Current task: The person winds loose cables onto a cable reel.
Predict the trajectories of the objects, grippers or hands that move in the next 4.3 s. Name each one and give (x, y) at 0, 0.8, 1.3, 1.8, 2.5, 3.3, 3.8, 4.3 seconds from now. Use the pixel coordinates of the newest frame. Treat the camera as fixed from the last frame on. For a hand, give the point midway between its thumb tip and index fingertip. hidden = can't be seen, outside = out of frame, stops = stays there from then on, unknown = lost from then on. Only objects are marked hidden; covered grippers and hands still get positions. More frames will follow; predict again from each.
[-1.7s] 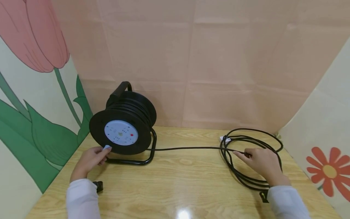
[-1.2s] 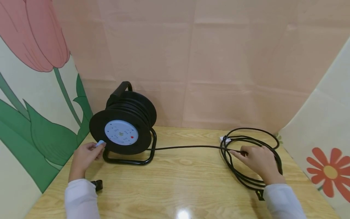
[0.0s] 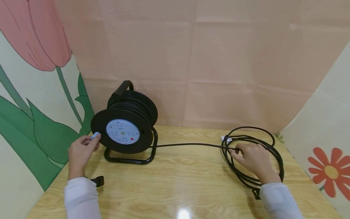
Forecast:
left hand: (107, 138) (104, 132) (104, 127) (105, 123) (108, 118) (111, 117) (112, 117) (115, 114)
right hand: (243, 153) (241, 152) (240, 152) (238, 151) (235, 152) (233, 148) (232, 145) (230, 142)

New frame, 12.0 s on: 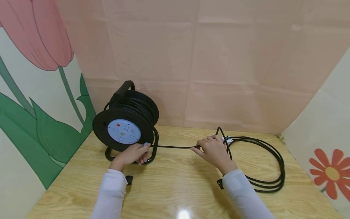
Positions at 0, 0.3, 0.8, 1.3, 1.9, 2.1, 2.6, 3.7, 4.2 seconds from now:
black power cable with white plug: (242, 156) (243, 156) (242, 157) (243, 158) (246, 161) (246, 161) (248, 163) (252, 162) (253, 158)
left hand: (158, 151) (157, 153) (155, 154) (151, 156) (147, 157) (147, 157) stops
right hand: (204, 149) (202, 149) (198, 149) (198, 151) (198, 152) (199, 153) (199, 154) (228, 155) (251, 159)

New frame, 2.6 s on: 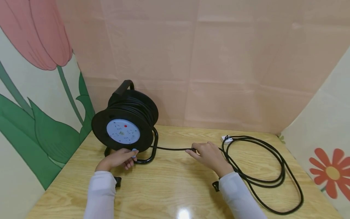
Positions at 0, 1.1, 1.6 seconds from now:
right hand: (199, 154) (227, 154) (251, 158)

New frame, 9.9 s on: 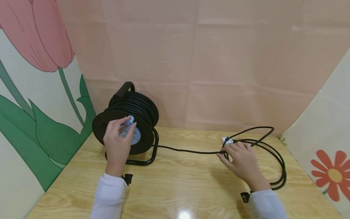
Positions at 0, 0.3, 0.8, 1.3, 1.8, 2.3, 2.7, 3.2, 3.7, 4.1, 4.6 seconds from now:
left hand: (143, 121) (147, 124) (155, 133) (156, 135) (157, 139) (158, 144) (157, 148) (154, 152) (151, 155) (150, 155) (147, 157)
right hand: (230, 154) (227, 154) (223, 157) (229, 155) (234, 153) (233, 154) (230, 156) (231, 154) stops

